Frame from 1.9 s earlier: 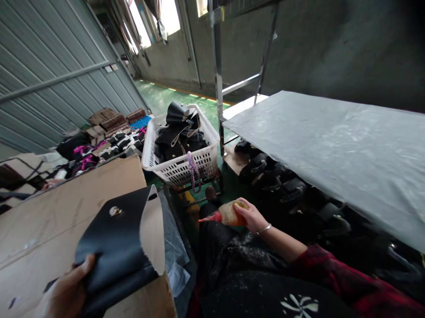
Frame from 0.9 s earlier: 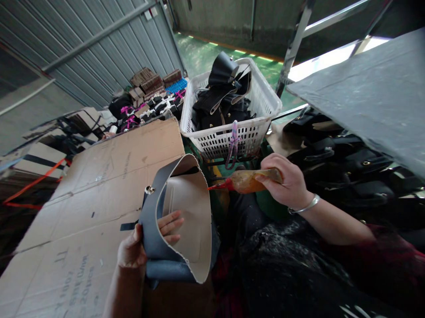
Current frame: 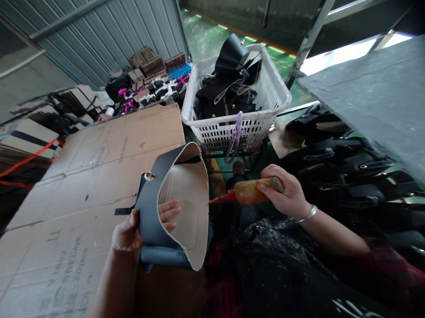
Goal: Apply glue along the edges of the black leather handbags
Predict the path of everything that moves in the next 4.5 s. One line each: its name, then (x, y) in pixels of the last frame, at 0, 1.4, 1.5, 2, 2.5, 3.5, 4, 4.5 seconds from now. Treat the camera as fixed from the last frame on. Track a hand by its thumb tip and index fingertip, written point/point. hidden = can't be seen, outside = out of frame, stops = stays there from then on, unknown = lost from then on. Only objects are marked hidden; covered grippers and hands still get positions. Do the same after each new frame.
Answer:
black leather handbag: (171, 208) (173, 206) (173, 206) (174, 206) (173, 205) (164, 198) (133, 151) hidden
glue bottle with red nozzle: (250, 192) (254, 190) (252, 187) (247, 211) (251, 203) (256, 208) (257, 192) (257, 177)
left hand: (137, 212)/(164, 205) (141, 210)/(168, 197) (140, 210)/(168, 197) (139, 211)/(167, 197) (141, 211)/(167, 201) (127, 203)/(127, 203) (107, 194)/(100, 172) unknown
right hand: (258, 184)/(265, 185) (263, 182)/(267, 184) (260, 180)/(264, 181) (253, 201)/(257, 202) (258, 196)/(262, 197) (266, 195)/(263, 198) unknown

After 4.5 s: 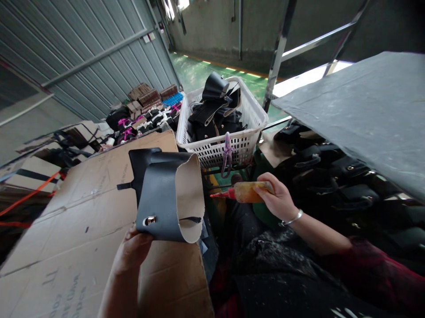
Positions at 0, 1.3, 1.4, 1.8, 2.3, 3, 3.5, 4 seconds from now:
black leather handbag: hidden (169, 195) (169, 195) (169, 194) (169, 195) (169, 195) (170, 195) (157, 213)
glue bottle with red nozzle: (248, 192) (233, 187) (233, 191) (234, 206) (236, 203) (235, 209) (235, 216) (241, 208)
right hand: (255, 187)/(259, 188) (238, 182)/(243, 183) (237, 185)/(242, 185) (236, 197)/(241, 199) (239, 197)/(244, 198) (238, 199)/(241, 202) (238, 204)/(242, 207) (243, 200)/(248, 201)

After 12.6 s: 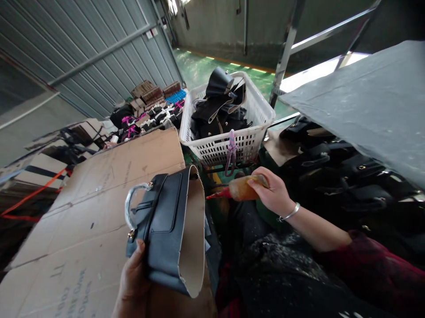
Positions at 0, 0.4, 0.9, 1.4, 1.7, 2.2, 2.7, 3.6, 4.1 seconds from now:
black leather handbag: (169, 230) (170, 231) (170, 229) (171, 228) (171, 227) (172, 227) (174, 227) (172, 219) hidden
glue bottle with red nozzle: (244, 188) (238, 189) (239, 208) (244, 208) (243, 195) (242, 219) (247, 224) (250, 221) (235, 228)
right hand: (249, 180)/(254, 183) (242, 181)/(248, 184) (243, 198)/(249, 200) (247, 199)/(252, 200) (247, 186)/(251, 187) (245, 208)/(249, 210) (250, 214)/(256, 217) (254, 211)/(258, 212) (233, 211)/(224, 218)

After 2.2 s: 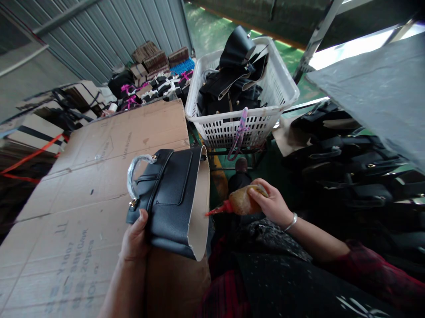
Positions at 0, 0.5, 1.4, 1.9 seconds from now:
glue bottle with red nozzle: (243, 201) (248, 206) (252, 202) (236, 208)
right hand: (248, 189)/(252, 192) (254, 196)/(259, 199) (258, 193)/(261, 195) (236, 191)/(225, 198)

